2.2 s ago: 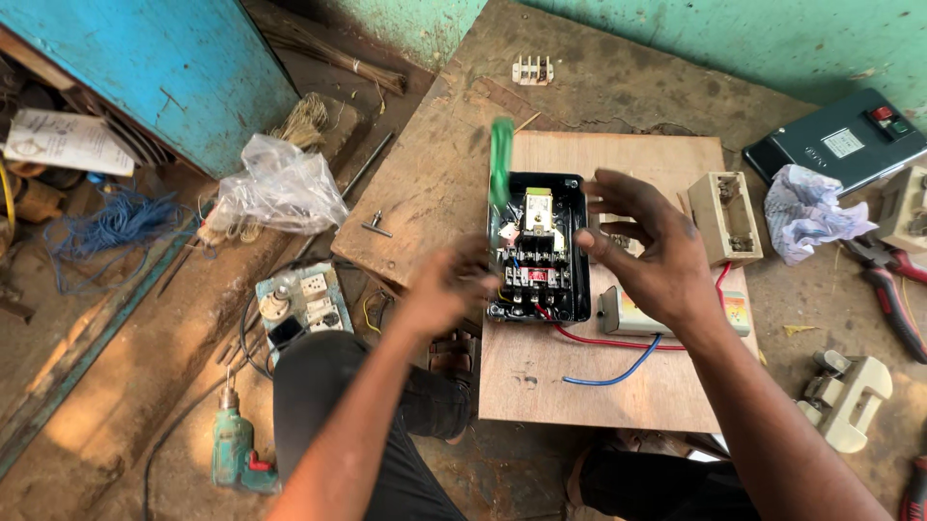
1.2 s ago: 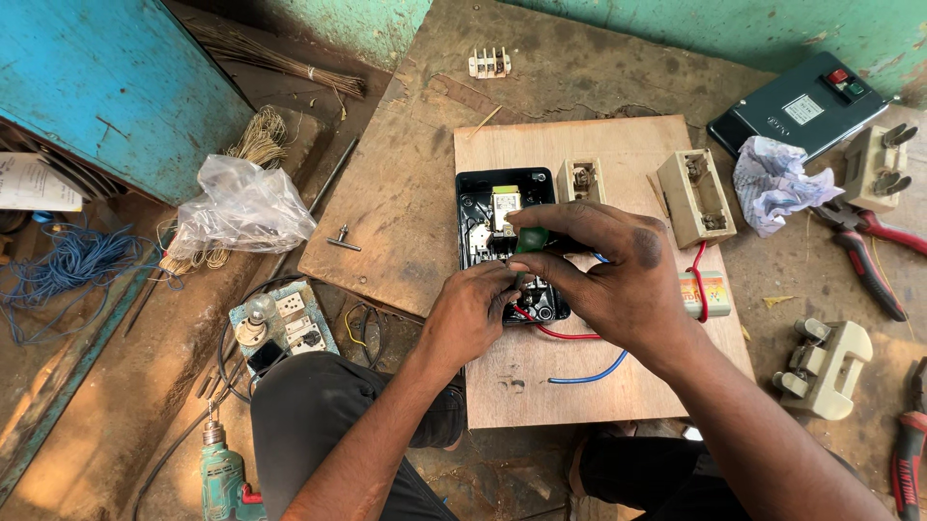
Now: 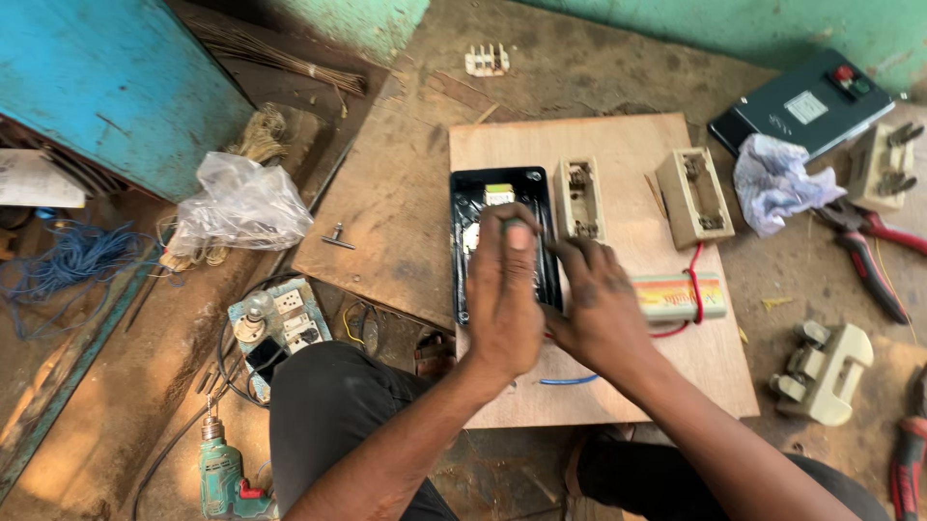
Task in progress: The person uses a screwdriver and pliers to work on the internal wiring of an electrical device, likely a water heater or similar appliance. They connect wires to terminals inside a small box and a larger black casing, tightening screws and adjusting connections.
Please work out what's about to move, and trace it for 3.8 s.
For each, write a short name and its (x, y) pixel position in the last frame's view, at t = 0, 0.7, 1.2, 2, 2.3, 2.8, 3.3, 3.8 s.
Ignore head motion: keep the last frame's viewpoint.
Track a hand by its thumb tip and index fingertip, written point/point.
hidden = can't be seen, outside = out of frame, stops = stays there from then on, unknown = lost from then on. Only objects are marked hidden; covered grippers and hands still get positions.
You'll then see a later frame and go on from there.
green-handled screwdriver: (513, 234) (496, 270) hidden hidden hidden hidden hidden hidden
left hand: (511, 229)/(536, 227) (498, 259)/(527, 249) (547, 217)/(557, 263) (509, 239)/(519, 255) (540, 267)/(540, 283) (545, 258)/(557, 263) (556, 291)/(557, 300) (513, 241)/(531, 257)
right hand: (543, 308)/(557, 237) (518, 319)/(541, 227) (519, 319)/(541, 229) (515, 318)/(538, 228) (515, 317)/(535, 227) (520, 317)/(538, 229) (519, 307)/(534, 232) (515, 319)/(535, 228)

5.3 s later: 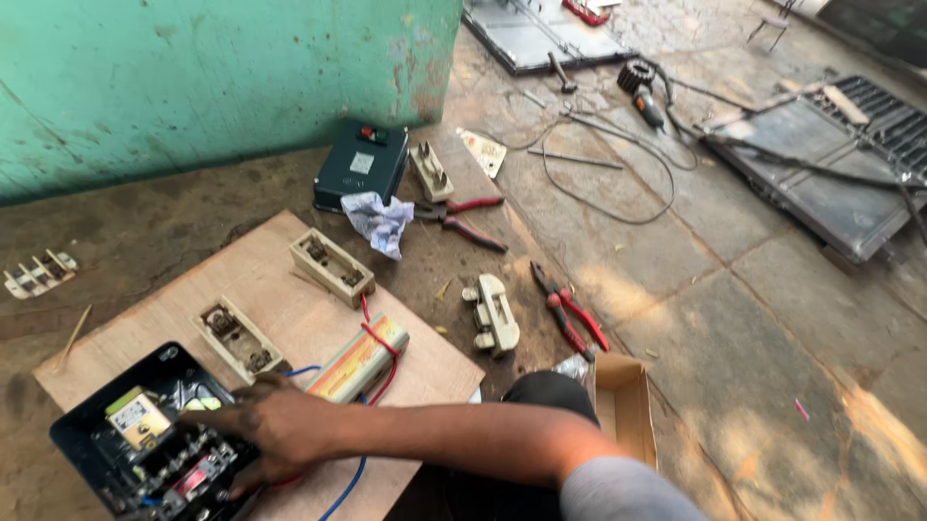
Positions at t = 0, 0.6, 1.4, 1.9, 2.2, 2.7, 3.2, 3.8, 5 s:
green-handled screwdriver: hidden (125, 409) (144, 423) stops
short blue wire: (352, 483) (282, 461) (286, 447) (280, 449) (282, 443) (294, 426) (296, 422) (274, 448) (286, 421)
left hand: (83, 329)/(26, 308) (92, 397)/(44, 358) (250, 467)/(250, 460) (281, 468)/(282, 440) (280, 456)/(282, 468) (260, 479)/(276, 465) (283, 470)/(280, 443) (277, 470)/(291, 458) (294, 481)/(298, 454)
right hand: (242, 499)/(184, 419) (322, 456)/(322, 441) (327, 450)/(335, 441) (337, 451)/(345, 437) (332, 451)/(332, 436) (326, 448)/(339, 452) (330, 450)/(339, 452) (322, 464)/(304, 422) (329, 443)/(307, 425)

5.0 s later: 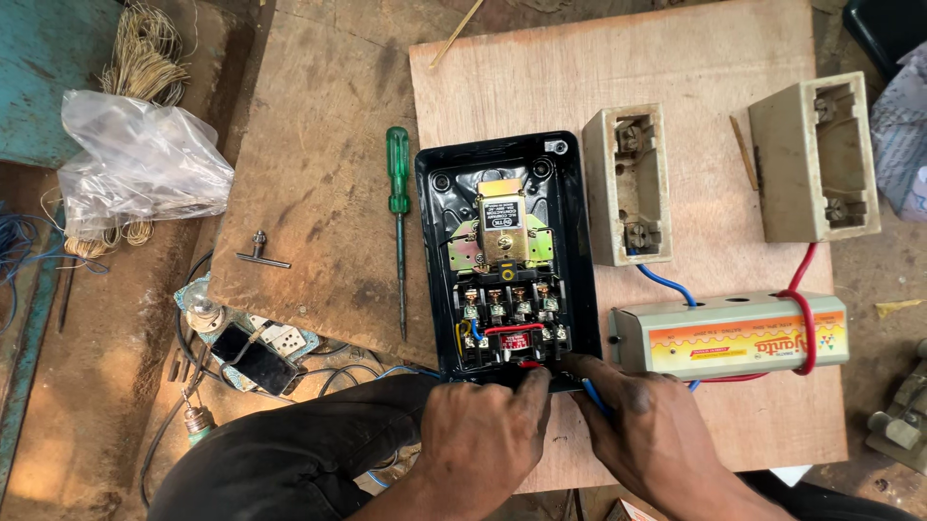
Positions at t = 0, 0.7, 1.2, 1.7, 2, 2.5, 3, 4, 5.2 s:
short blue wire: (600, 401) (587, 411) (620, 441) (686, 493) (731, 477) (766, 463) (756, 511) outside hidden
left hand: (527, 403)/(535, 368) (512, 415)/(532, 365) (550, 430)/(543, 400) (655, 477)/(667, 468) (704, 451)/(727, 460) (769, 480)/(756, 467) outside/(788, 508) outside (769, 501)/(781, 488)
right hand: (580, 393)/(564, 353) (566, 396)/(554, 357) (616, 444)/(618, 420) outside outside outside outside outside/(768, 495) (840, 482)/(895, 448)

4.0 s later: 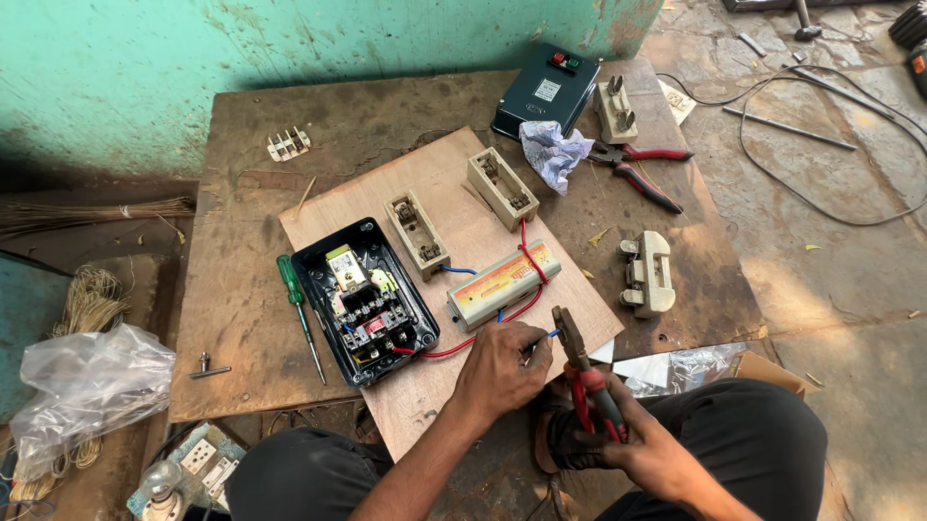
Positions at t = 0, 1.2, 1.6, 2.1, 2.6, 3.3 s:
short blue wire: (527, 346) hidden (490, 297) (520, 311) (507, 318) (510, 337)
red and black combination pliers: (585, 376) (574, 317) (576, 335) (581, 332) (666, 274) (571, 349)
left hand: (546, 343)/(534, 356) (535, 335)/(543, 330) (533, 322)/(539, 304) (549, 313)/(538, 310) (528, 316)/(513, 331) (532, 320)/(533, 319)
right hand: (600, 452)/(595, 370) (589, 323)/(585, 286) (620, 386)/(595, 351) (600, 375)/(576, 336) (652, 346)/(635, 304) (603, 405)/(572, 352)

